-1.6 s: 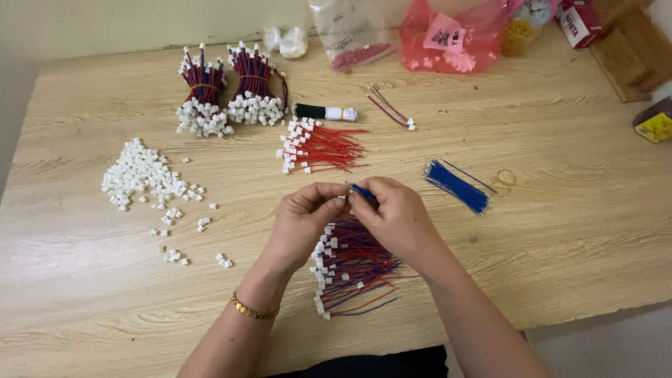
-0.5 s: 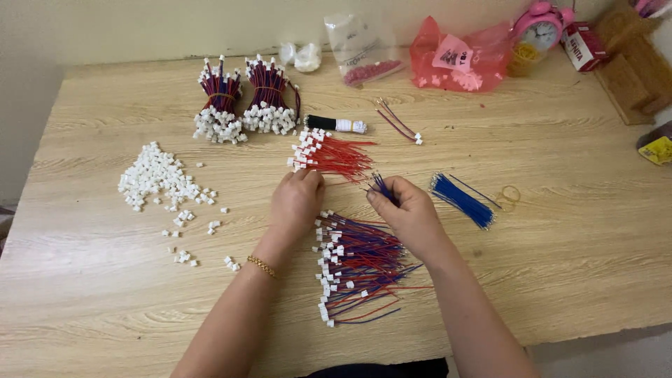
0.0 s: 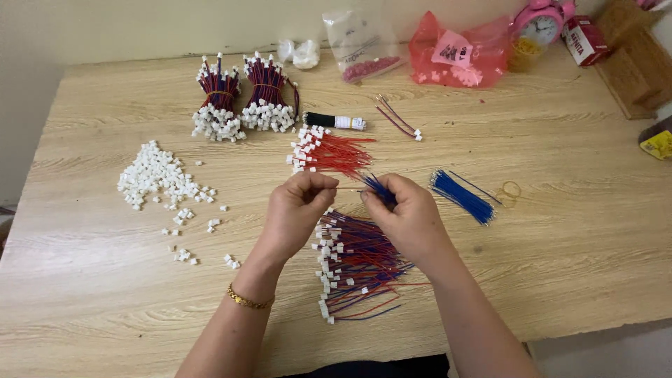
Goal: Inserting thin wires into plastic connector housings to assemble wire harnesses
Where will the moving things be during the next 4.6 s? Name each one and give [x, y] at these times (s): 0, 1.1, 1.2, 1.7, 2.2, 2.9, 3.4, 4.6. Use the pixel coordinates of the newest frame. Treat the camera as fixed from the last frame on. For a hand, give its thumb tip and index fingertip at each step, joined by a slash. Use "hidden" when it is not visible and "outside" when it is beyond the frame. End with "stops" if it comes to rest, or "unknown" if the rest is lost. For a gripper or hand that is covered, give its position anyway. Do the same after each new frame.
small bunch of blue wires: [380, 190] [368, 191] [366, 191] [408, 161] [388, 185] [380, 187] [369, 190] [367, 190]
red wire with white connector: [345, 189] [350, 194] [350, 194] [351, 205] [351, 205] [351, 205] hidden hidden
red wire with white connector: hidden hidden hidden hidden [306, 174] [344, 185] [347, 191] [350, 195]
left hand: [332, 193]/[337, 183] [343, 195]/[344, 186] [344, 196]/[345, 188] [302, 191]/[299, 179] [296, 181]/[287, 181] [332, 187]/[339, 175] [336, 190]/[340, 180] [342, 191]/[345, 184]
right hand: [364, 196]/[367, 193] [357, 196]/[364, 196] [356, 196]/[362, 198] [397, 165]/[387, 174] [371, 189]/[369, 183] [364, 187]/[365, 188] [357, 193]/[360, 192] [358, 195]/[364, 199]

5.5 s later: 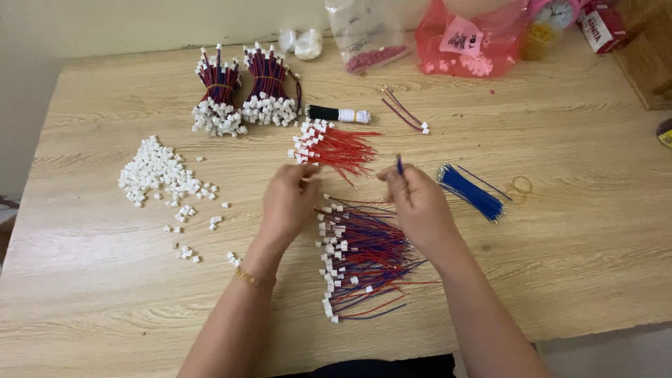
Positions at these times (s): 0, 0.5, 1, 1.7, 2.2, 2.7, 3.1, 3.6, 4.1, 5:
small bunch of blue wires: [400, 168] [377, 181] [371, 179] [377, 192] [381, 185] [378, 186] [379, 186] [377, 189] [373, 190] [387, 184]
red wire with white connector: hidden [309, 150] [308, 153] [351, 183] [350, 185] [350, 188] [354, 191] [355, 193] [357, 199] [355, 204]
red wire with white connector: hidden hidden hidden hidden [295, 182] [295, 182] [295, 182] [295, 182] [295, 182] [317, 184]
left hand: [320, 183]/[320, 174] [301, 161]/[294, 145] [293, 152]/[292, 146] [345, 181]/[347, 182] [340, 181]/[346, 176] [341, 186]/[347, 176] [341, 187]/[350, 177] [343, 188]/[351, 178] [352, 198]/[356, 191] [292, 186]/[289, 180]
right hand: [389, 171]/[383, 183] [375, 185]/[374, 189] [373, 181]/[367, 185] [366, 190]/[364, 191] [368, 190]/[370, 192] [365, 188]/[371, 185] [364, 191]/[369, 189] [363, 190]/[369, 192] [366, 191]/[366, 195] [369, 184]/[367, 183]

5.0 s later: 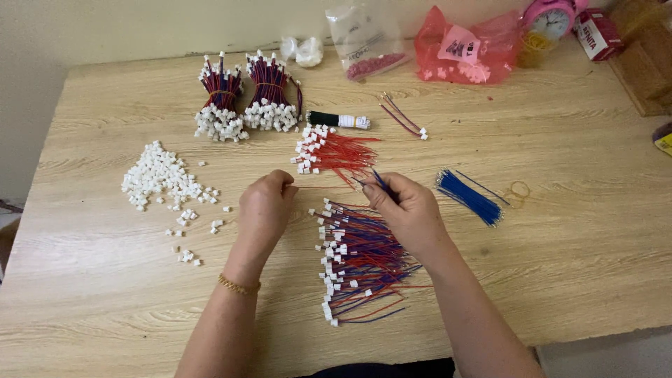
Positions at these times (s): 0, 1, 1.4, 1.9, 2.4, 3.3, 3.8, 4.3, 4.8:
small bunch of blue wires: [384, 187] [378, 188] [377, 193] [376, 190] [375, 192] [368, 195] [373, 188] [371, 178] [363, 182]
red wire with white connector: [316, 187] [346, 189] [347, 190] [348, 191] [349, 193] [352, 193] [352, 197] stops
left hand: [292, 189]/[288, 183] [333, 190]/[341, 178] [334, 191]/[342, 179] [335, 191]/[342, 180] [338, 193]/[345, 183] [340, 194]/[346, 186] [341, 199]/[345, 192] [318, 165]/[314, 160] [309, 159]/[314, 153]
right hand: [367, 186]/[365, 186] [360, 192]/[363, 193] [359, 193]/[361, 196] [361, 193]/[364, 197] [363, 192]/[366, 197] [356, 196]/[361, 199] [367, 194]/[371, 204] [372, 185]/[368, 190] [365, 184]/[359, 183]

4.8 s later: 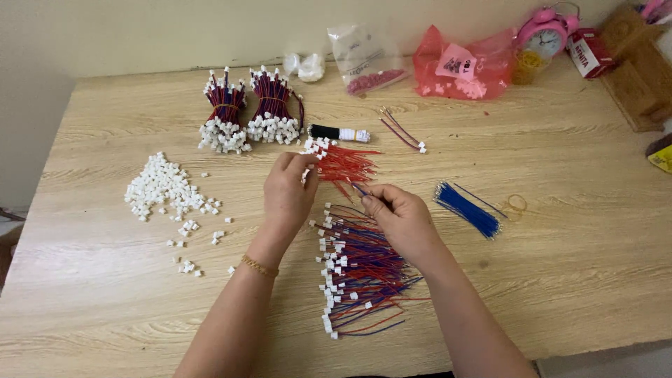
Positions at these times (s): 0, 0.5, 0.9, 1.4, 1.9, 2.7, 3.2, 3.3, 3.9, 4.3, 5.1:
small bunch of blue wires: [364, 193] [373, 201] [380, 202] [381, 204] [379, 204] [378, 203] [374, 204] [373, 207] [380, 191] [371, 193] [384, 206]
red wire with white connector: [323, 168] [348, 190] [353, 196] [356, 200] [350, 201] [351, 201] [353, 204] [353, 207] [351, 209] [351, 209] hidden
red wire with white connector: hidden hidden hidden hidden hidden hidden hidden hidden [318, 166] [321, 171] [359, 204]
left hand: [311, 170]/[316, 164] [342, 192]/[342, 183] [345, 197]/[349, 188] [350, 198]/[354, 193] [341, 201]/[346, 187] [340, 202]/[345, 188] [349, 204]/[351, 194] [350, 208]/[351, 198] [311, 173]/[306, 160] [314, 172]/[310, 166] [353, 203]/[357, 197]
right hand: [366, 196]/[360, 194] [366, 200]/[361, 195] [365, 200]/[360, 195] [361, 204]/[362, 198] [362, 205]/[366, 202] [359, 206]/[364, 204] [361, 208]/[364, 206] [361, 212]/[361, 208] [381, 194]/[378, 200] [372, 198]/[367, 194] [367, 205]/[367, 206]

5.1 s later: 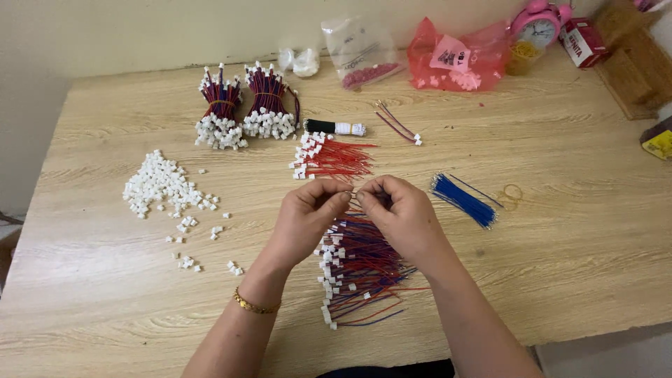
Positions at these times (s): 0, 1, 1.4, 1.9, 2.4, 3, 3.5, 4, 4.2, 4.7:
small bunch of blue wires: [378, 196] [373, 202] [379, 191] [385, 179] [377, 183] hidden hidden hidden hidden hidden
red wire with white connector: hidden hidden hidden [322, 151] [313, 157] [318, 162] [341, 179] [342, 186] [344, 186] [348, 189]
left hand: [348, 195]/[351, 189] [344, 195]/[350, 191] [334, 212]/[338, 206] [313, 160]/[310, 150] [306, 162]/[299, 153] [303, 156]/[301, 150] [325, 173]/[325, 165] [329, 182]/[334, 173] [330, 182]/[335, 174] [340, 185]/[342, 177]
right hand: [361, 195]/[361, 196] [357, 202]/[362, 205] [397, 184]/[382, 186] [390, 183]/[386, 184] [378, 186]/[374, 188] [373, 188]/[369, 184] [358, 187]/[355, 182] [355, 192]/[356, 192] [358, 193]/[361, 195] [355, 197]/[359, 198]

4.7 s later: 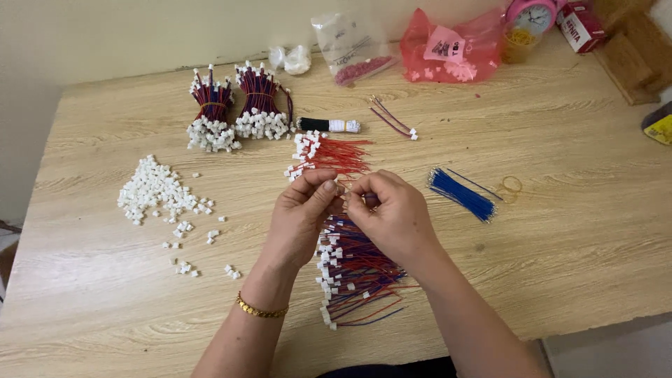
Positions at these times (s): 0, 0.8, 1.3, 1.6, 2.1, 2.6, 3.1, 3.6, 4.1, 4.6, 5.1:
small bunch of blue wires: hidden hidden [449, 178] [457, 161] [410, 166] [377, 187] [379, 185] [376, 185] [371, 186] [368, 184] [375, 184]
red wire with white connector: [342, 187] [352, 214] [363, 214] hidden hidden hidden hidden hidden hidden hidden hidden
red wire with white connector: hidden [365, 178] [365, 178] [365, 179] [347, 169] [349, 187] stops
left hand: [334, 183]/[336, 175] [327, 227]/[328, 220] [335, 216]/[340, 210] [338, 183]/[337, 174] [343, 175]/[346, 165] [345, 185]/[348, 180] [337, 189]/[341, 176] [339, 190]/[344, 175] [338, 192]/[344, 181] stops
right hand: [349, 196]/[353, 196] [455, 185]/[469, 168] [455, 183]/[462, 183] [464, 168]/[466, 168] [413, 172]/[408, 177] [365, 189]/[361, 190] [360, 187]/[359, 183] [359, 191]/[363, 189] [353, 190]/[358, 189] [356, 188]/[361, 188] [354, 195]/[360, 194]

